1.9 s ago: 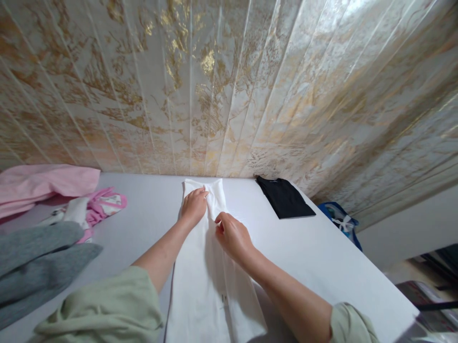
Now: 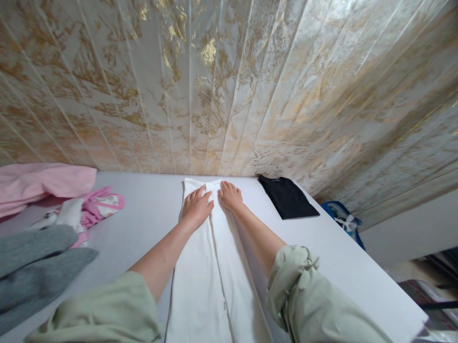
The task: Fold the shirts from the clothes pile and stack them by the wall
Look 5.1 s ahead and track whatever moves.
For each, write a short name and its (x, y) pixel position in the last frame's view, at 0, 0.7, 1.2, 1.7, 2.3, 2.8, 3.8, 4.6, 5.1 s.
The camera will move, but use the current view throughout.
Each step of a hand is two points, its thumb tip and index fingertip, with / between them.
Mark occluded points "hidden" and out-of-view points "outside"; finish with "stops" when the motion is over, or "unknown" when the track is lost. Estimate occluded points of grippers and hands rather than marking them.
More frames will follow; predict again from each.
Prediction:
white T-shirt with pink cartoon print: (210, 251) (210, 251) (208, 249) (208, 247) (209, 248) (211, 257) (210, 255) (212, 272) (209, 261)
left hand: (211, 201)/(212, 193) (208, 201)/(211, 190) outside/(219, 312) outside outside outside outside (215, 270)/(211, 278) (214, 225)/(210, 229)
right hand: (220, 191)/(222, 182) (228, 263)/(219, 243) (231, 275)/(232, 277) (229, 295)/(234, 296) (228, 300)/(229, 306) (247, 332)/outside (221, 261)/(221, 262) (217, 319)/(218, 270) unknown

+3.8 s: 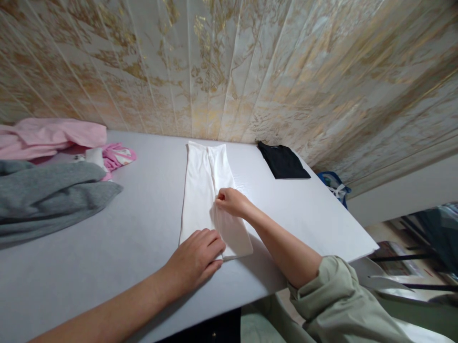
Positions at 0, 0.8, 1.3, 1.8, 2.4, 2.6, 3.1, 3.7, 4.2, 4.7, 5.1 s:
left hand: (219, 259)/(221, 258) (213, 199)/(210, 205) (213, 177)/(210, 181) (216, 184)/(220, 175) (211, 180)/(210, 170) (211, 181)/(211, 172) (211, 182)/(211, 170) (212, 182)/(212, 171) (209, 179)/(212, 170) (215, 182)/(215, 171) (208, 226)/(214, 211)
right hand: (219, 201)/(218, 203) (215, 233)/(216, 206) unknown

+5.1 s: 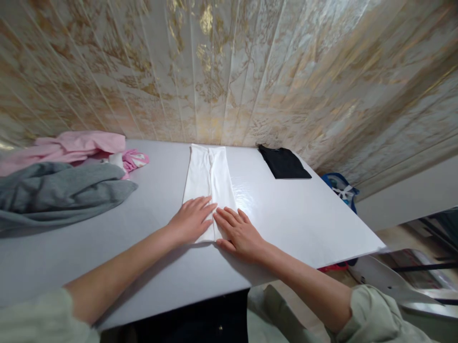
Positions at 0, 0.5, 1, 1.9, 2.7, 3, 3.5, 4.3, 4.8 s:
left hand: (210, 219)/(216, 206) (205, 217)/(205, 223) (195, 254)/(204, 251) (206, 229)/(204, 236) (197, 230)/(205, 224) (195, 218)/(197, 223) (188, 245)/(203, 239) (201, 172)/(199, 176) (195, 173)/(194, 172)
right hand: (218, 242)/(214, 215) (217, 215)/(215, 216) (224, 243)/(212, 238) (220, 236)/(214, 228) (224, 218)/(221, 219) (223, 218)/(220, 217) (225, 238)/(212, 241) (218, 172)/(217, 170) (222, 173)/(223, 174)

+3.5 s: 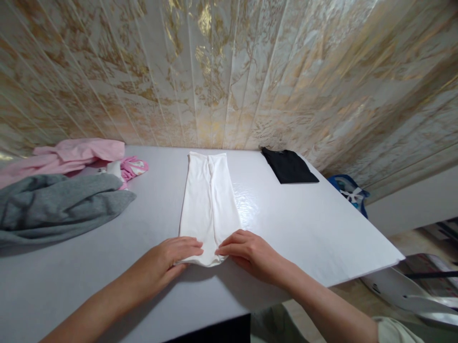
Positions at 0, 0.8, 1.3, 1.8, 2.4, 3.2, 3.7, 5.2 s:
white T-shirt with pink cartoon print: (210, 208) (208, 193) (208, 194) (207, 195) (207, 186) (216, 208) stops
left hand: (188, 262)/(204, 255) (202, 179)/(200, 183) (195, 180)/(195, 179) (186, 180)/(187, 174) (187, 164)/(188, 165) (190, 184)/(196, 185) (191, 183)/(196, 182) (188, 174)/(190, 176)
right hand: (228, 254)/(215, 257) (220, 178)/(219, 175) (224, 179)/(225, 180) (227, 177)/(227, 179) (224, 160)/(223, 158) (192, 177)/(188, 173) (191, 171)/(192, 172) (195, 173)/(193, 173)

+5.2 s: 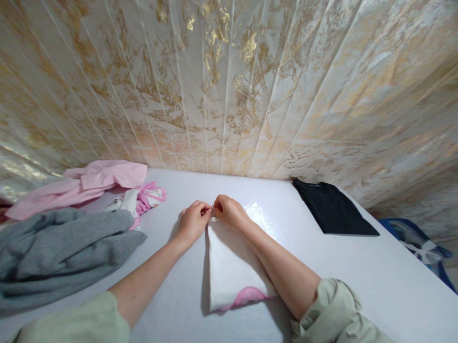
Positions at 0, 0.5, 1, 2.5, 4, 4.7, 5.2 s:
left hand: (209, 211)/(211, 213) (209, 210)/(211, 213) (209, 211)/(212, 213) (210, 208)/(212, 204) (212, 205)/(211, 201) (212, 206)/(215, 206) (210, 205)/(211, 201)

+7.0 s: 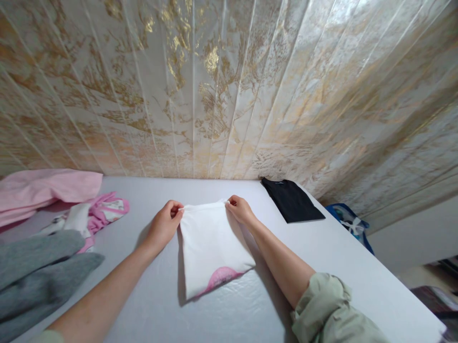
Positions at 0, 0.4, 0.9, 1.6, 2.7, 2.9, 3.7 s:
left hand: (184, 210)/(183, 209) (183, 208)/(182, 208) (184, 208)/(182, 208) (183, 211)/(182, 204) (166, 292)/(173, 289) (176, 297)/(176, 293) (188, 280)/(184, 280)
right hand: (228, 203)/(228, 205) (226, 201)/(225, 202) (224, 202)/(222, 201) (225, 202)/(223, 200) (259, 279)/(245, 273) (255, 282)/(241, 281) (246, 266)/(239, 266)

